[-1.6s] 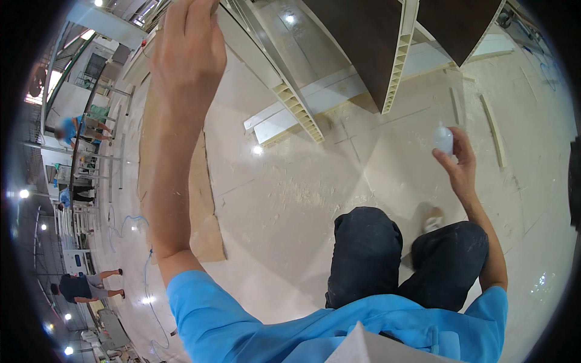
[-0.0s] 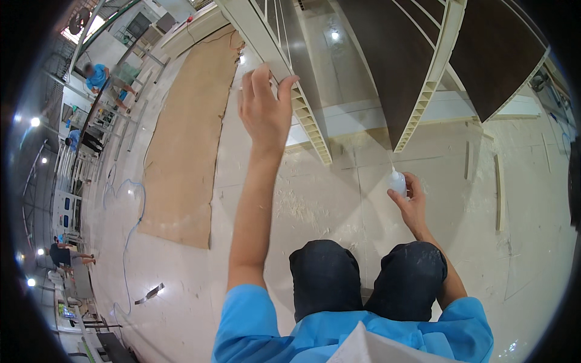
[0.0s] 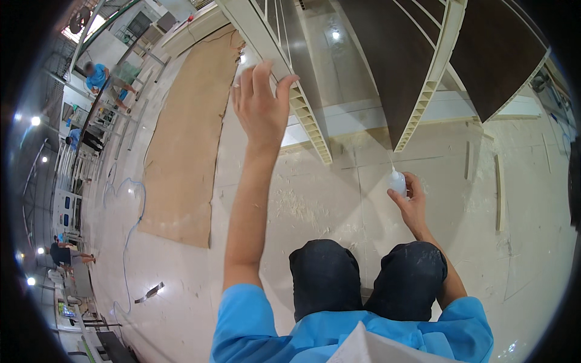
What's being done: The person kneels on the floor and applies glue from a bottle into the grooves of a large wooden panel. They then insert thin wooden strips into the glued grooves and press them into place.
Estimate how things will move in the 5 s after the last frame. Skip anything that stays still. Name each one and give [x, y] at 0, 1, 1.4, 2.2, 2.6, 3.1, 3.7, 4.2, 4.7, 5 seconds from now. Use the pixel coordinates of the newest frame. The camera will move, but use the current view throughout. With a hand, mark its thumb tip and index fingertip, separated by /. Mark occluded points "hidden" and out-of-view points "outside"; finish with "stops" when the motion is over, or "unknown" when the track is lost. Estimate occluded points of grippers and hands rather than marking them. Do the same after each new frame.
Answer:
white plastic glue bottle: [398, 183] [371, 103] [344, 100] [360, 99] [369, 98] [374, 100] [372, 100] [390, 113] [387, 137] [383, 129]
wide cream filler strip: [259, 42] [274, 31] [277, 33] [272, 31] [270, 39] [266, 40] [267, 37] [250, 44] [235, 50] [243, 48]
left hand: [296, 79]/[263, 57] [300, 68]/[246, 2] [304, 66]/[244, 7] [301, 65]/[242, 2] [279, 74]/[249, 3] [286, 71]/[246, 3] [292, 64]/[240, 2] [284, 70]/[214, 16] [278, 72]/[203, 14] [279, 72]/[212, 20]
right hand: [389, 193]/[400, 175] [368, 120]/[380, 82] [340, 115]/[354, 80] [352, 111]/[368, 83] [358, 107]/[374, 81] [357, 111]/[372, 84] [353, 112]/[369, 84] [355, 135]/[366, 104] [356, 157]/[363, 133] [353, 149]/[363, 122]

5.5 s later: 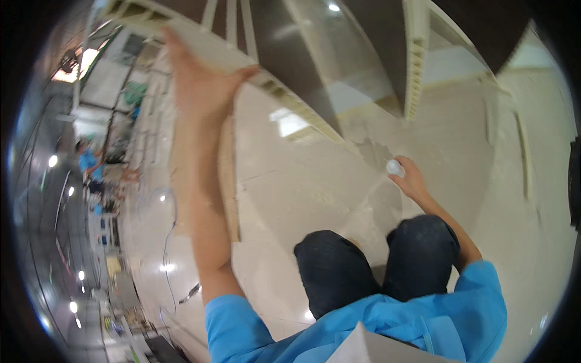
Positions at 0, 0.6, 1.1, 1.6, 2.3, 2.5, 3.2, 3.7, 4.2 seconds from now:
white plastic glue bottle: [395, 169] [410, 181] stops
wide cream filler strip: [215, 52] [171, 66] [220, 68] [225, 63] [219, 61] [221, 64] [218, 67] [211, 69] [211, 71]
short thin wooden strip: [488, 123] [488, 123] [488, 118] [484, 130] stops
left hand: [250, 68]/[162, 39] [207, 65]/[144, 46] [244, 72]/[165, 48] [248, 69]/[173, 38] [251, 66]/[173, 39] [247, 69]/[169, 44] [245, 70]/[167, 42] [222, 62]/[163, 50] [205, 63]/[163, 51]
right hand: [391, 177]/[395, 158] [454, 159]/[462, 149] [484, 139]/[492, 134] [481, 150]/[490, 145] [479, 150]/[487, 146] [482, 150]/[490, 147] [375, 154]/[376, 134] [258, 88]/[263, 68] [260, 88]/[264, 71]

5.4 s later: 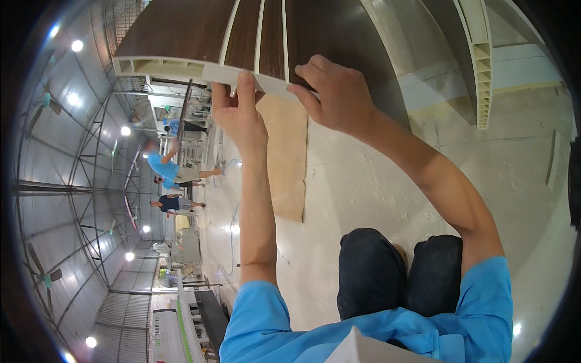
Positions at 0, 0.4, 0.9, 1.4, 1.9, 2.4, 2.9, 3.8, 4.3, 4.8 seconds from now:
wide cream filler strip: [252, 81] [265, 73] [282, 57] [284, 49] [287, 46] [286, 48] [310, 53] [297, 38] [297, 54] [291, 53]
left hand: [243, 74]/[241, 69] [286, 81]/[260, 58] [303, 74]/[269, 58] [311, 70]/[279, 54] [312, 69]/[280, 53] [318, 63]/[282, 54] [344, 79]/[313, 62] [330, 72]/[308, 56] [327, 74]/[308, 57] [318, 67]/[295, 54]
right hand: [293, 90]/[301, 74] [302, 81]/[310, 72] [319, 79]/[323, 51] [270, 71]/[275, 35] [269, 62]/[276, 23] [278, 67]/[265, 21] [290, 58]/[270, 12] [279, 64]/[274, 10] [235, 47]/[258, 14] [238, 53]/[258, 17]

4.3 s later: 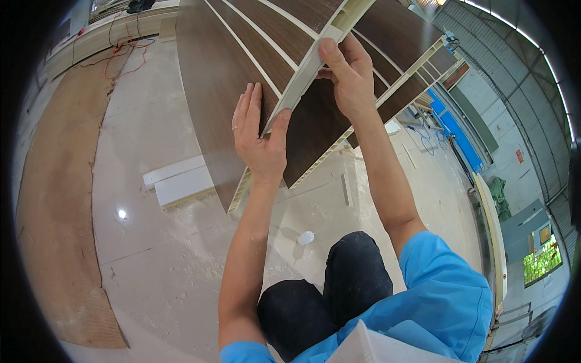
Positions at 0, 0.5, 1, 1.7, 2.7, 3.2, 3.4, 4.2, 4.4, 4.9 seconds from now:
wide cream filler strip: [301, 80] [298, 75] [295, 69] [289, 62] [282, 67] [279, 69] [276, 70] [264, 72] [248, 79] [256, 72]
left hand: [288, 109]/[257, 87] [292, 99]/[259, 76] [293, 91]/[254, 67] [291, 82]/[254, 60] [284, 79]/[267, 65] [281, 79]/[266, 64] [275, 80]/[261, 67] [280, 78]/[261, 61] [258, 76]/[236, 63] [268, 81]/[255, 67]
right hand: [324, 38]/[315, 34] [317, 41]/[311, 34] [308, 42]/[304, 39] [300, 44]/[296, 43] [316, 30]/[309, 28] [313, 32]/[306, 23] [305, 39]/[297, 30] [329, 137]/[320, 131] [320, 200]/[317, 195] [291, 246]/[293, 230]

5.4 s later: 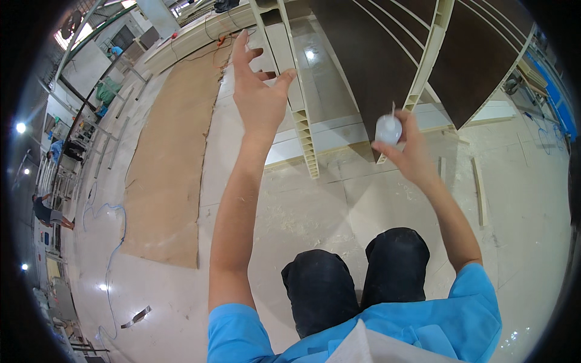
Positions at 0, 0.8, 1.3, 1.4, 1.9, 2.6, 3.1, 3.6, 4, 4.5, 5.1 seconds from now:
white plastic glue bottle: [389, 130] [353, 23] [311, 17] [298, 19] [241, 27] [236, 32] [244, 30] [258, 28] [377, 44] [371, 51] [359, 45]
left hand: [292, 69]/[250, 34] [297, 73]/[278, 30] [298, 69]/[280, 26] [299, 70]/[279, 26] [300, 68]/[282, 25] [301, 68]/[283, 25] [303, 68]/[282, 25] [300, 70]/[282, 27] [299, 73]/[278, 28] stops
right hand: [376, 145]/[391, 119] [381, 37]/[379, 0] [376, 16]/outside [372, 10]/outside outside outside outside outside [377, 56]/[380, 17] [378, 60]/[372, 26] [371, 45]/[361, 19]

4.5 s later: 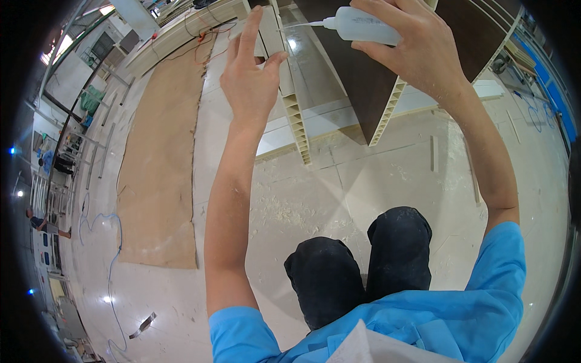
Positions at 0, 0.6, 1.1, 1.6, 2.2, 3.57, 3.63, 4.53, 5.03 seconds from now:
white plastic glue bottle: [365, 25] [357, 17] [348, 14] [335, 13] [332, 11] [361, 89] [358, 91] [303, 118] [358, 97]
wide cream filler strip: [275, 47] [275, 47] [275, 46] [276, 47] [276, 47] [275, 52] [276, 53] [278, 56] [281, 62]
left hand: [286, 57]/[257, 12] [285, 55]/[259, 12] [289, 55]/[260, 10] [290, 54]/[261, 9] [284, 56]/[259, 1] [276, 62]/[248, 14] [278, 60]/[250, 10] [275, 62]/[251, 5] [272, 65]/[251, 4]
right hand: [369, 38]/[362, 5] [361, 22]/outside [360, 11]/outside [349, 2]/outside outside [358, 99]/[369, 70] [348, 106]/[356, 78] [298, 136]/[297, 103] [354, 108]/[355, 80]

